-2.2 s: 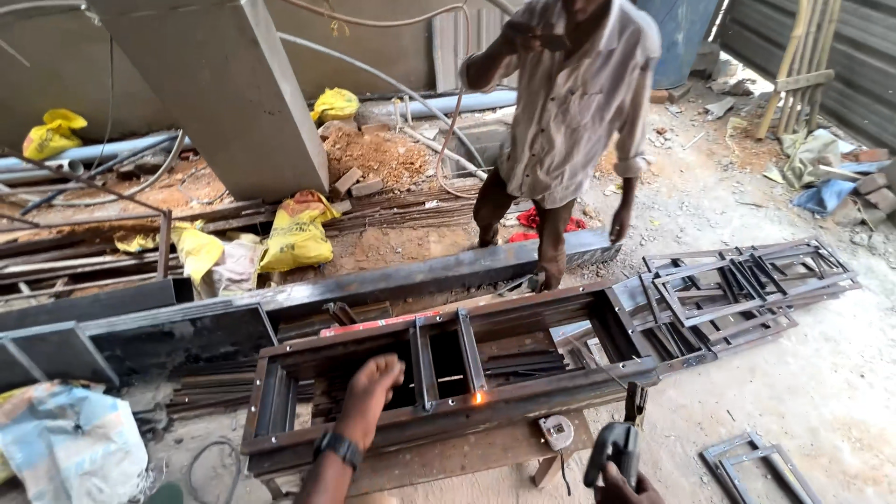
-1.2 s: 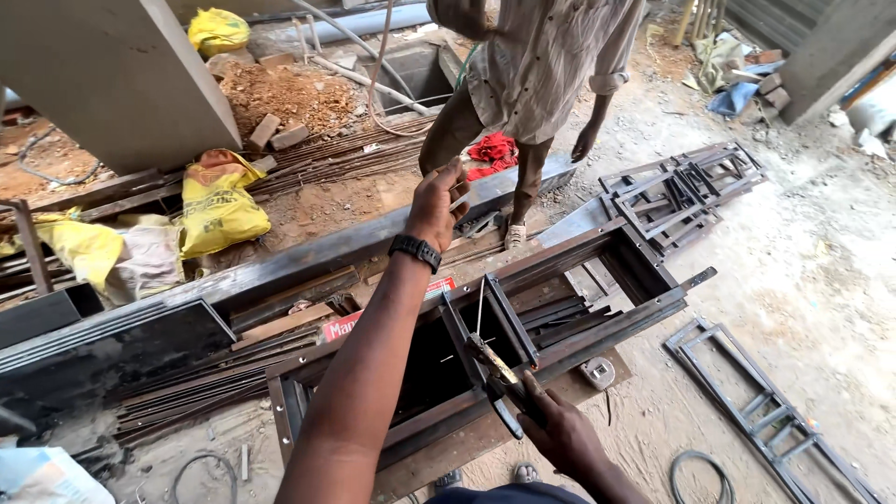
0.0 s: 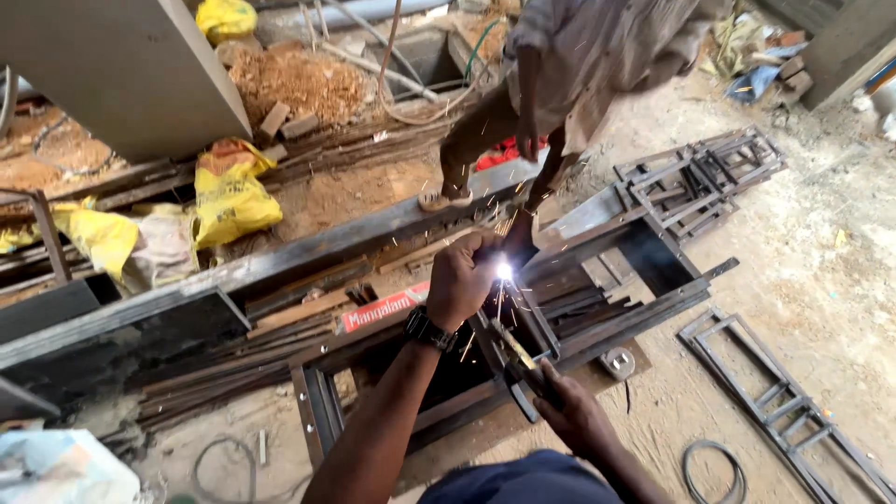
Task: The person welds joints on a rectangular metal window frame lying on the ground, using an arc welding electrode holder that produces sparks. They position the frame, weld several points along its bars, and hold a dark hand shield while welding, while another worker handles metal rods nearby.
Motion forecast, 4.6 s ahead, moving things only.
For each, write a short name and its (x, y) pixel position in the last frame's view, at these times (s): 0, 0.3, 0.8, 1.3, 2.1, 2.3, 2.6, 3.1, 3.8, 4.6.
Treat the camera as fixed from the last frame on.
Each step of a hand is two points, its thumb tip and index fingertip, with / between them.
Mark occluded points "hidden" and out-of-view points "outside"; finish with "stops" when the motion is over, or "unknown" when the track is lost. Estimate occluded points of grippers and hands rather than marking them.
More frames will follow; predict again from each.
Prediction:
welding electrode holder with rod: (529, 370) (531, 367) (527, 364) (527, 362) (528, 363) (528, 362) (528, 363) (527, 362) (499, 373) (497, 368)
dark welding glass shield piece: (519, 246) (531, 271) (521, 273) (522, 280) (526, 279) (525, 279) (525, 278) (522, 281) (379, 275) (475, 287)
left hand: (499, 252)/(500, 242) (513, 286)/(516, 277) (504, 284)/(504, 280) (505, 287)/(507, 276) (508, 286)/(510, 278) (508, 286)/(510, 278) (507, 285)/(510, 276) (506, 288)/(507, 280) (383, 290)/(381, 287) (459, 302)/(465, 292)
right hand: (535, 401)/(546, 355) (535, 398)/(545, 354) (536, 396)/(545, 352) (537, 395)/(545, 351) (536, 396)/(549, 352) (535, 396)/(548, 351) (535, 396)/(549, 351) (536, 395)/(551, 351) (513, 408)/(522, 368) (509, 403)/(519, 365)

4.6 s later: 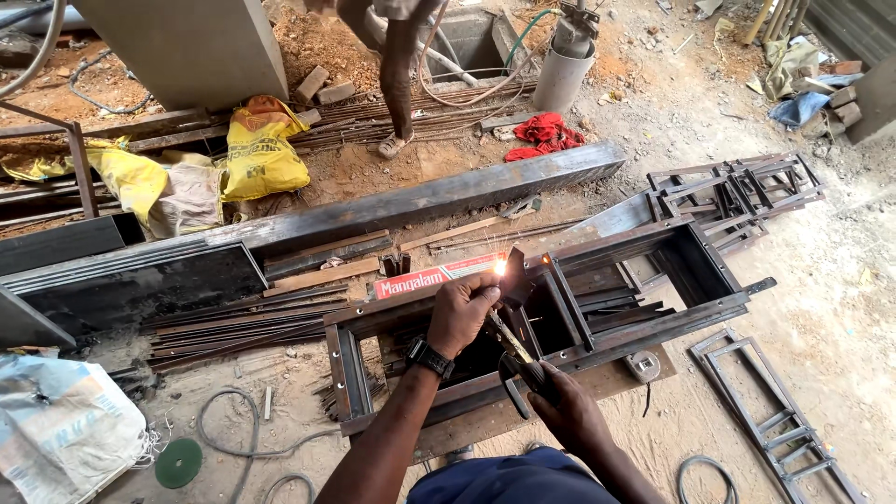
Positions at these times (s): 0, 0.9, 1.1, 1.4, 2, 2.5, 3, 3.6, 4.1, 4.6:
welding electrode holder with rod: (522, 361) (523, 361) (525, 362) (525, 366) (524, 366) (524, 363) (523, 363) (525, 367) (540, 362) (556, 354)
right hand: (532, 397)/(544, 361) (534, 397)/(547, 362) (536, 399)/(547, 364) (539, 401)/(549, 367) (537, 403)/(547, 367) (537, 399)/(548, 366) (535, 399)/(546, 366) (535, 399)/(546, 366) (542, 394)/(551, 367) (563, 387)/(558, 374)

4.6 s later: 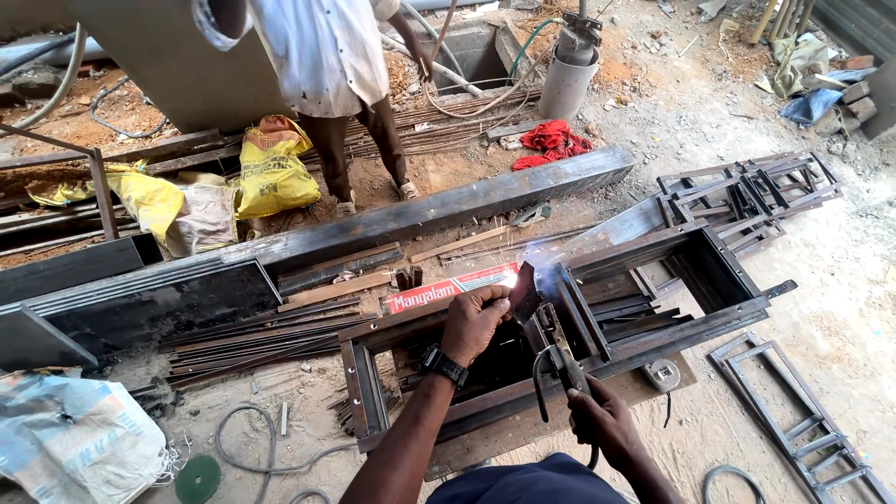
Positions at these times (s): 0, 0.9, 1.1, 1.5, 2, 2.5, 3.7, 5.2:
welding electrode holder with rod: (564, 360) (567, 358) (567, 358) (568, 359) (567, 357) (563, 359) (580, 382) (558, 356)
dark welding glass shield piece: (524, 291) (523, 296) (521, 297) (522, 298) (528, 317) (527, 336) (575, 345) (532, 319)
left hand: (507, 302)/(510, 291) (506, 305)/(511, 296) (504, 307)/(509, 297) (504, 307)/(509, 298) (510, 329)/(516, 317) (506, 348)/(511, 334) (540, 367)/(545, 351) (508, 337)/(515, 317)
right hand: (573, 393)/(568, 380) (578, 387)/(567, 376) (578, 387)/(567, 376) (578, 386)/(568, 380) (578, 386)/(568, 380) (576, 386)/(564, 376) (577, 384)/(570, 384) (562, 375)/(561, 354)

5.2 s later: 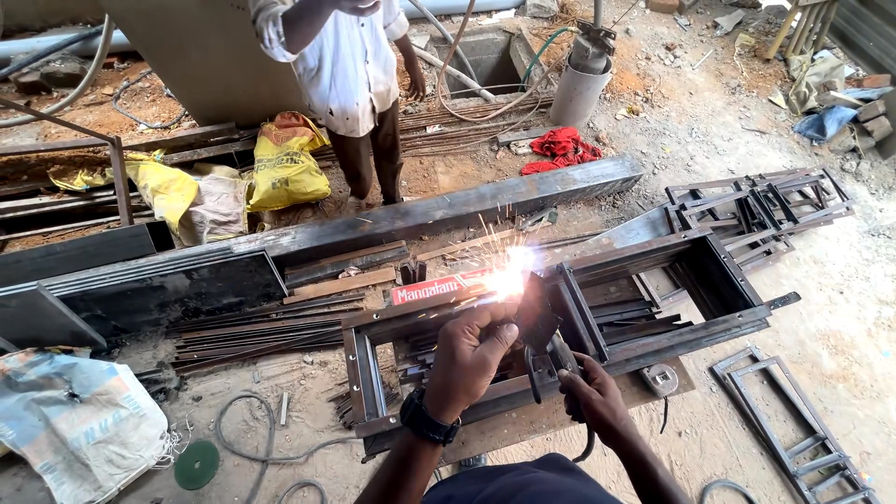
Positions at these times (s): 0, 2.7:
dark welding glass shield piece: (536, 312) (503, 222)
left hand: (512, 328)/(519, 309) (492, 234)/(497, 228)

